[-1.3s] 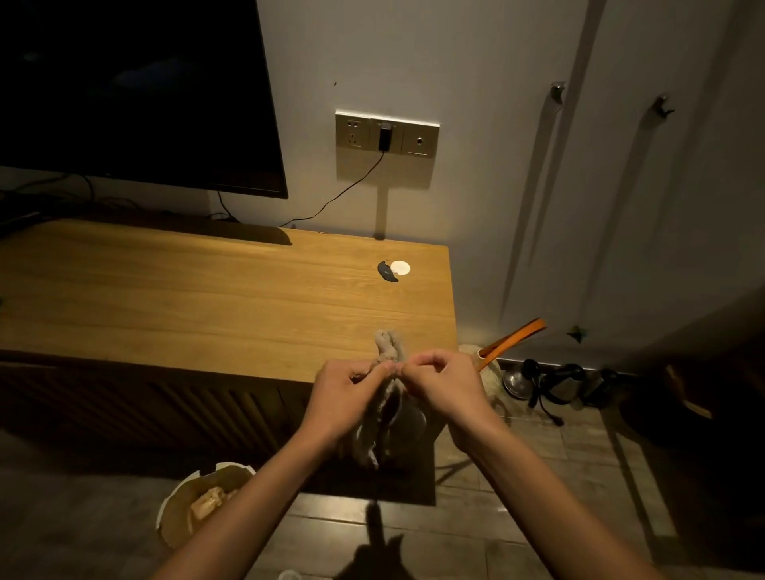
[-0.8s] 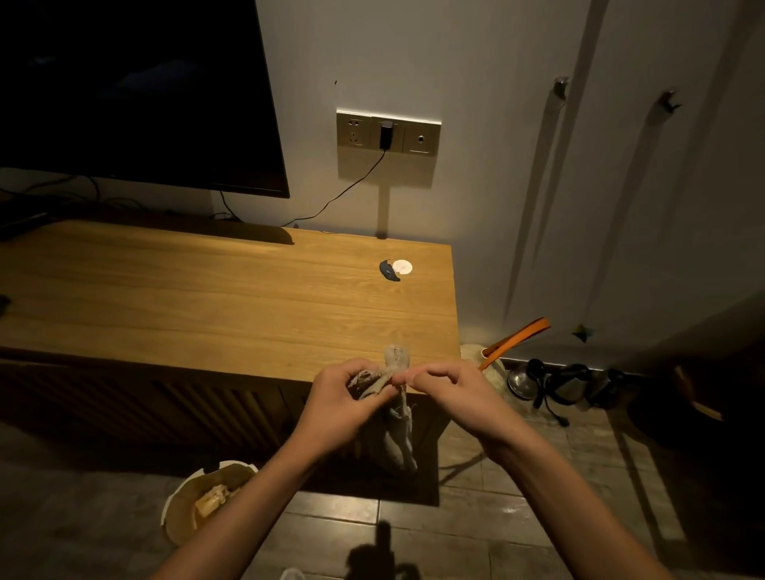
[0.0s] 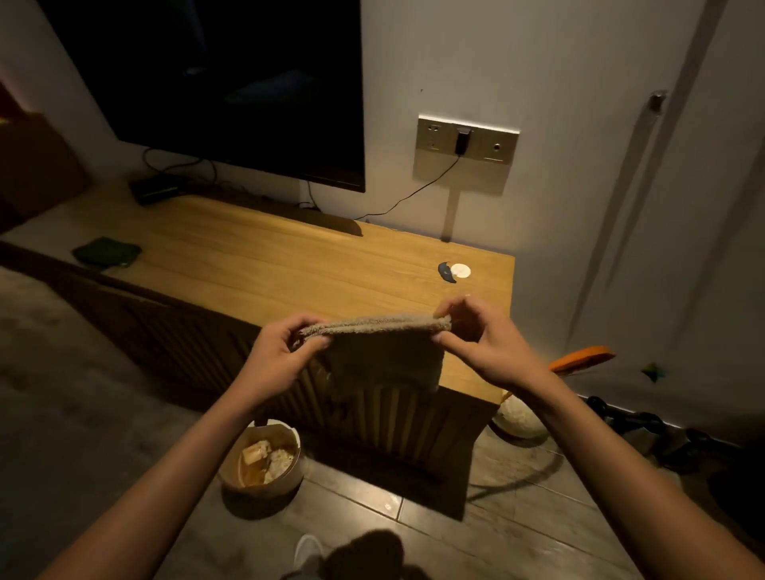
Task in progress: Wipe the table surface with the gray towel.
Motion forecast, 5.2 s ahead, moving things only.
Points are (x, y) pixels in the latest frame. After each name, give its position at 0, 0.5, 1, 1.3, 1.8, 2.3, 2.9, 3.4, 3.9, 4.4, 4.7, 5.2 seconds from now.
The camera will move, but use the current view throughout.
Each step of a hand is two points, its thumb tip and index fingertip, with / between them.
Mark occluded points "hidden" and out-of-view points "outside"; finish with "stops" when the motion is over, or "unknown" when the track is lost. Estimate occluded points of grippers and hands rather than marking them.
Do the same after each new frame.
gray towel: (379, 354) (299, 378) (100, 362) outside outside outside (41, 197) (95, 180) (128, 201) (156, 217) (157, 221) (150, 223)
left hand: (325, 341)/(335, 326) (241, 368)/(248, 350) (96, 331)/(120, 324) outside/(21, 299) outside outside outside/(7, 182) (66, 165)/(77, 170) (115, 176)/(119, 185) (141, 194)/(143, 191) (133, 214)/(131, 217) (124, 223)/(118, 221)
right hand: (435, 338)/(434, 317) (326, 326)/(321, 316) (103, 318)/(79, 298) (3, 318)/(14, 290) (23, 317)/(20, 313) (33, 252)/(29, 244) (85, 192)/(89, 189) (130, 190)/(128, 180) (167, 202)/(168, 199) (199, 217)/(203, 219) (167, 227)/(182, 232) (168, 230)/(177, 236)

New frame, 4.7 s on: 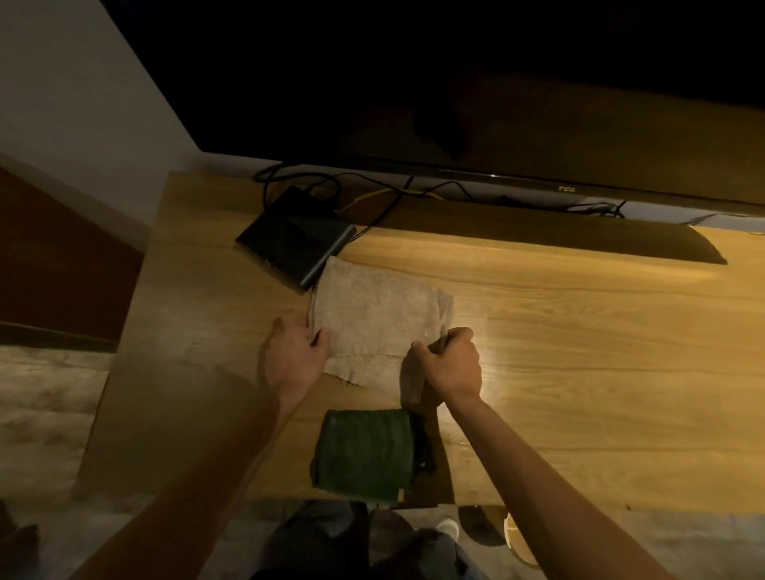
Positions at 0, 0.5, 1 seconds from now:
gray towel: (379, 326) (379, 343) (384, 345)
left hand: (328, 329)/(308, 326) (324, 356)/(314, 358) (347, 364)/(341, 326)
right hand: (416, 341)/(445, 341) (437, 355)/(450, 356) (425, 365)/(428, 329)

